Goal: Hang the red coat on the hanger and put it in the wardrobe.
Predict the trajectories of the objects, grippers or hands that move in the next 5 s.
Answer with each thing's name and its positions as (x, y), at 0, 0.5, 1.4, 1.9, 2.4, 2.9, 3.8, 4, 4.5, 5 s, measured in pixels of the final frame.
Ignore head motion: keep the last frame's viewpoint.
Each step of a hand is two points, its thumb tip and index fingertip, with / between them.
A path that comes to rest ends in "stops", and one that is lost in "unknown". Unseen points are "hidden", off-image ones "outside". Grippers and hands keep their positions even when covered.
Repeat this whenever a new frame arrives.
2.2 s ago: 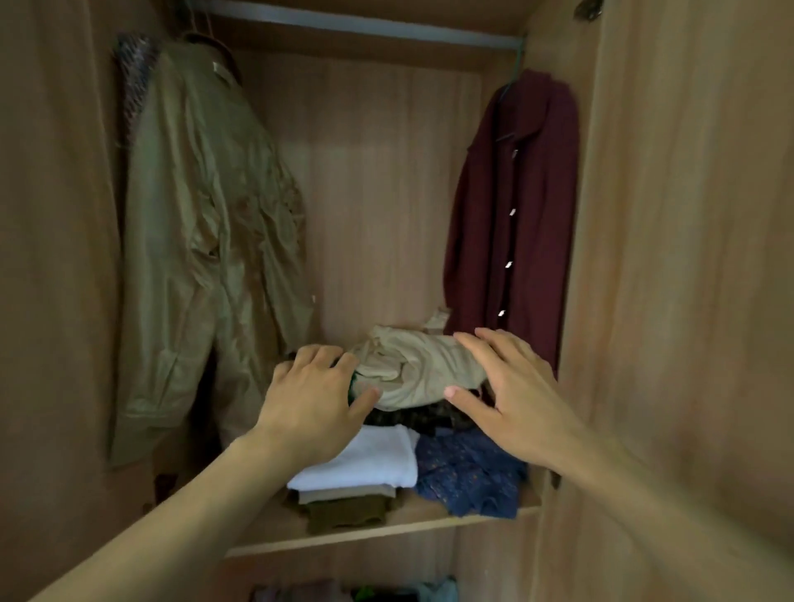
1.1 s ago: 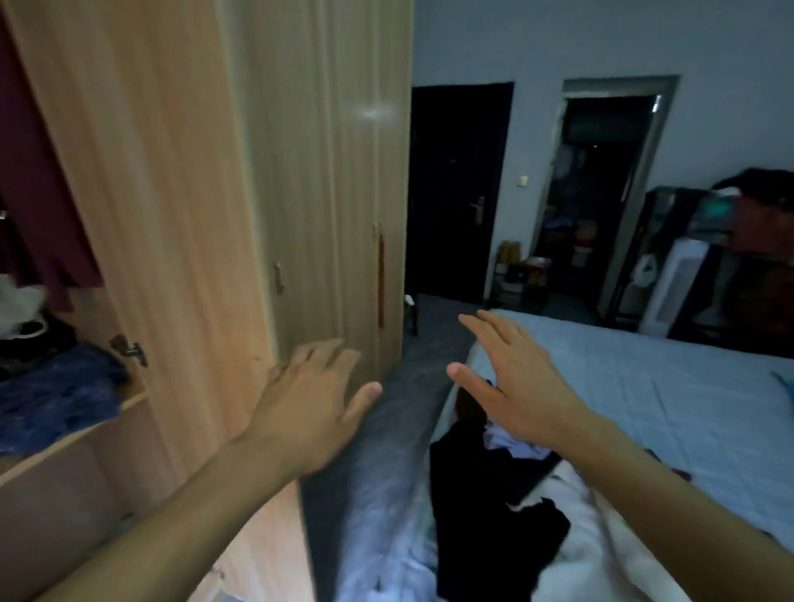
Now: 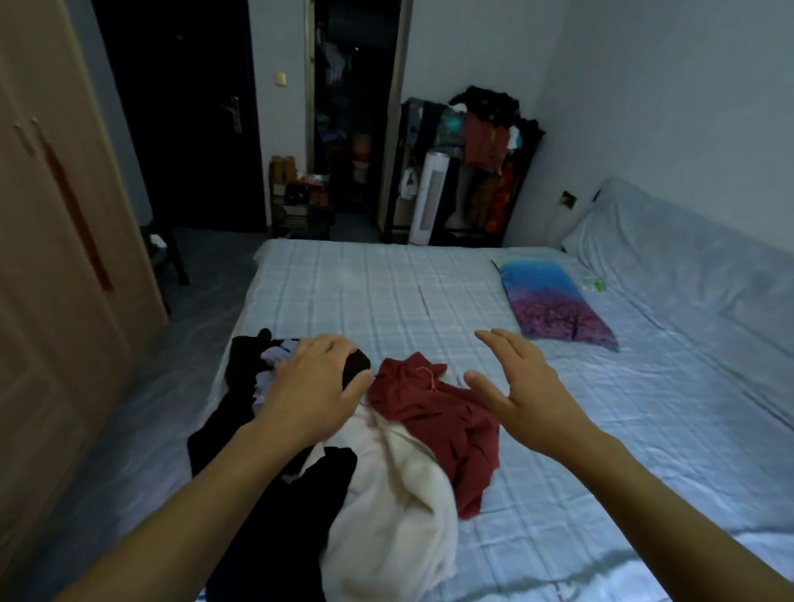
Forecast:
red coat with black marks on an orange hanger: (444, 428) (444, 428) (444, 428) (444, 428) (444, 428) (444, 436) (485, 361) (499, 337) (561, 325) (593, 407)
left hand: (369, 369)/(353, 354) (440, 369)/(425, 352) (443, 340)/(431, 333) (425, 360)/(417, 354) (426, 380)/(416, 374) (415, 395)/(408, 388) (438, 305)/(440, 299) (451, 276)/(456, 267) (502, 230)/(506, 219) (493, 313)/(501, 298)
right hand: (469, 372)/(478, 330) (517, 362)/(523, 334) (505, 335)/(504, 320) (468, 351)/(469, 341) (457, 383)/(454, 375) (460, 402)/(454, 397) (504, 315)/(507, 312) (526, 288)/(530, 286) (589, 248)/(597, 248) (582, 281)/(594, 279)

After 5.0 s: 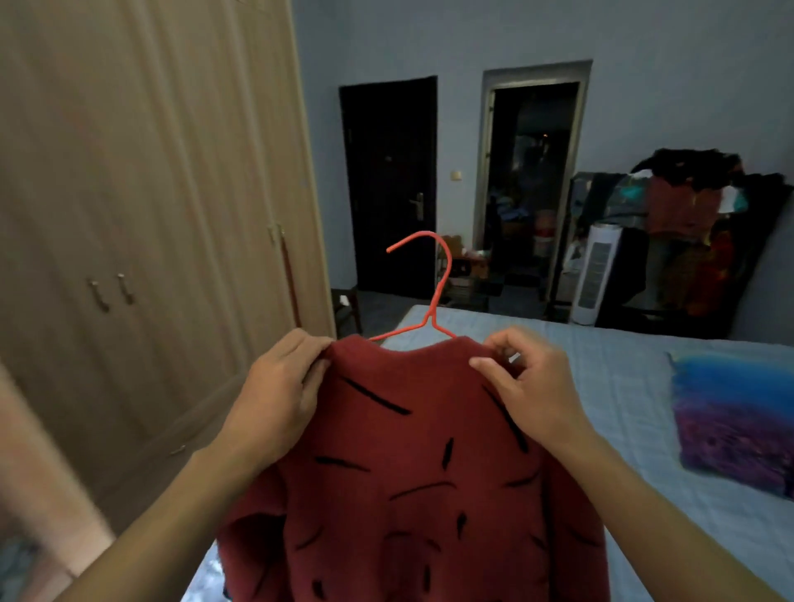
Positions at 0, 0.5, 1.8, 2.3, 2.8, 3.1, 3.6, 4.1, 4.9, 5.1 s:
red coat with black marks on an orange hanger: (416, 490) (149, 565) outside outside outside outside outside outside outside outside
left hand: (321, 364)/(335, 353) (96, 413)/(122, 399) outside outside outside outside outside outside outside outside
right hand: (471, 358)/(481, 357) (219, 391)/(236, 386) outside outside outside outside outside outside outside outside

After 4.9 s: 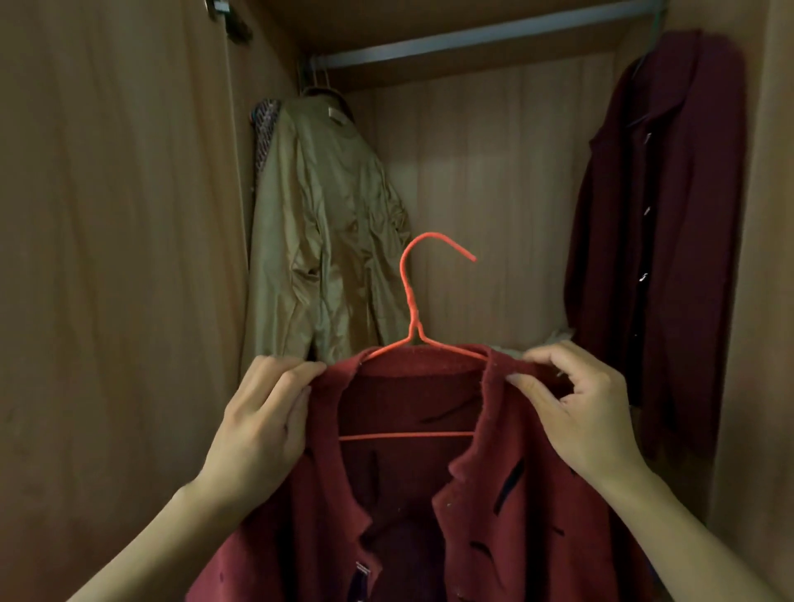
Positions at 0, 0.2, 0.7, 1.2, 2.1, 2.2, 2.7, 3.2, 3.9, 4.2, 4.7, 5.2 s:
red coat with black marks on an orange hanger: (409, 509) (426, 482) (422, 432) (370, 336) (354, 245) (352, 239) (341, 193) (331, 170) (318, 200) (306, 248) stops
left hand: (303, 380)/(318, 364) (330, 337)/(342, 324) (339, 312)/(349, 300) (282, 255)/(292, 234) (327, 160)/(325, 162) (330, 164)/(329, 155) (314, 105)/(318, 96) (310, 79)/(319, 65) (324, 131)/(310, 105) unknown
right hand: (508, 375)/(518, 369) (539, 344)/(553, 338) (519, 310)/(526, 302) (452, 237)/(454, 232) (421, 173)/(421, 169) (417, 168)/(417, 164) (399, 123)/(398, 118) (380, 98)/(380, 92) (362, 147)/(364, 131) (355, 187)/(363, 164) (348, 218)/(358, 193) (368, 253)/(375, 227)

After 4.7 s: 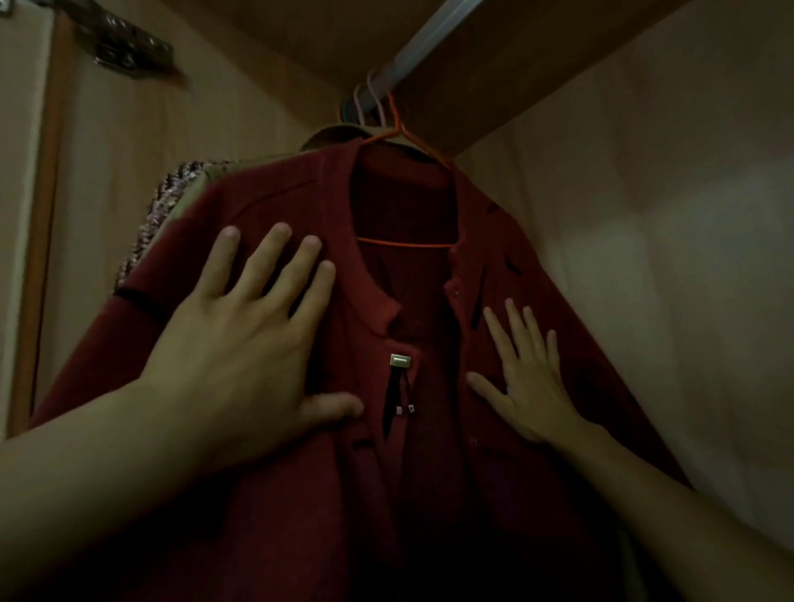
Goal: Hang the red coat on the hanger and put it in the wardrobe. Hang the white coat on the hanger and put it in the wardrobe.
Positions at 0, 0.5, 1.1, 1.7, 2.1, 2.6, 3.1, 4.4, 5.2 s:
left hand: (365, 396)/(319, 266) outside/(376, 394) outside unknown
right hand: (471, 372)/(491, 309) (533, 476)/(544, 390) outside/(697, 544) unknown

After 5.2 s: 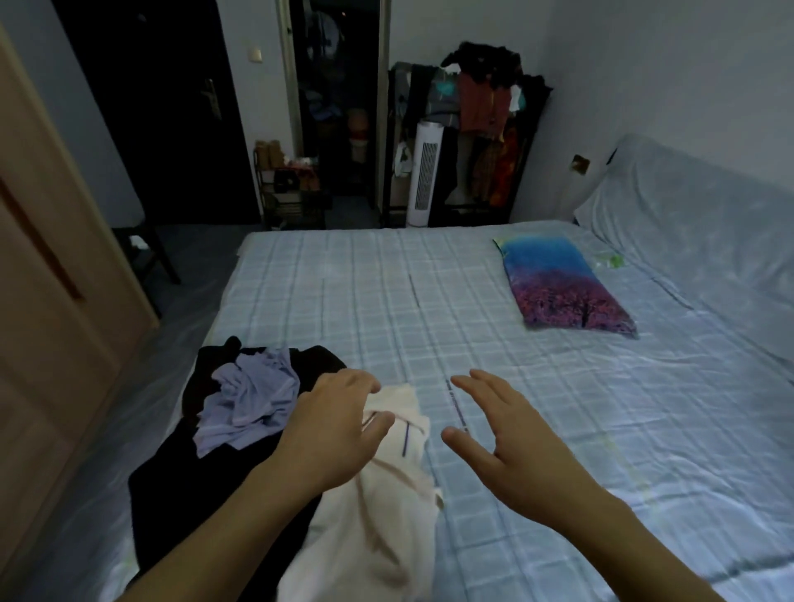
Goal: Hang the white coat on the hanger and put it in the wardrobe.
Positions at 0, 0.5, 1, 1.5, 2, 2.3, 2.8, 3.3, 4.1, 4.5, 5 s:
white fluffy coat on a purple hanger: (372, 509) (372, 509) (372, 509) (372, 509) (372, 509) (382, 515) (389, 508) (404, 472) (478, 406) (548, 354) (553, 402)
left hand: (391, 409)/(381, 384) (420, 407)/(401, 389) (393, 403)/(377, 396) (372, 411)/(358, 408) (366, 439)/(343, 436) (368, 445)/(344, 441) (376, 440)/(358, 424) (398, 411)/(390, 381) (448, 347)/(451, 308) (476, 276)/(483, 227) (467, 293)/(481, 222)
right hand: (444, 428)/(452, 372) (479, 368)/(467, 342) (447, 369)/(430, 355) (401, 369)/(391, 366) (396, 401)/(377, 393) (394, 410)/(374, 399) (405, 402)/(399, 395) (449, 392)/(445, 384) (521, 333)/(512, 310) (564, 261)/(561, 226) (560, 292)/(557, 248)

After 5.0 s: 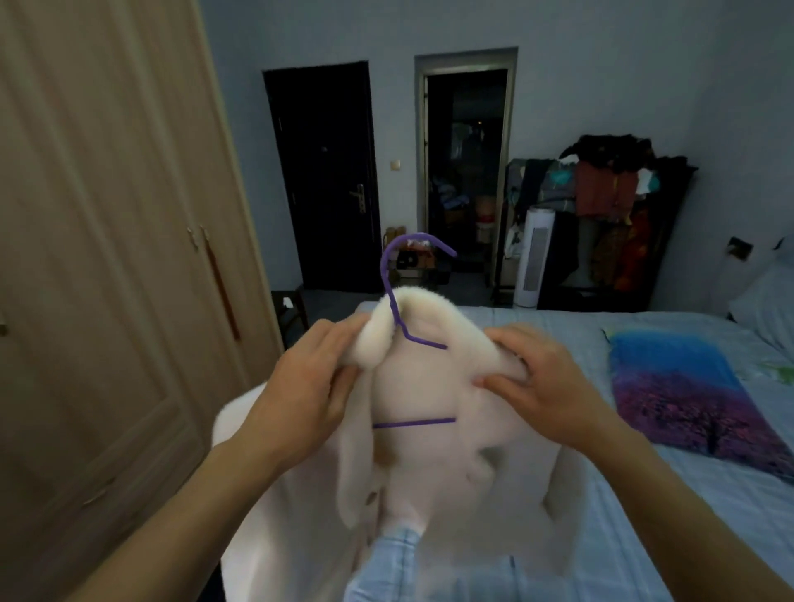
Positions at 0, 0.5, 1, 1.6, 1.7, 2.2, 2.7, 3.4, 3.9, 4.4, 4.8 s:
white fluffy coat on a purple hanger: (409, 472) outside outside outside outside hidden outside hidden hidden hidden hidden
left hand: (358, 366)/(371, 315) outside outside unknown
right hand: (474, 381)/(471, 342) (46, 512)/(56, 459) outside outside outside unknown

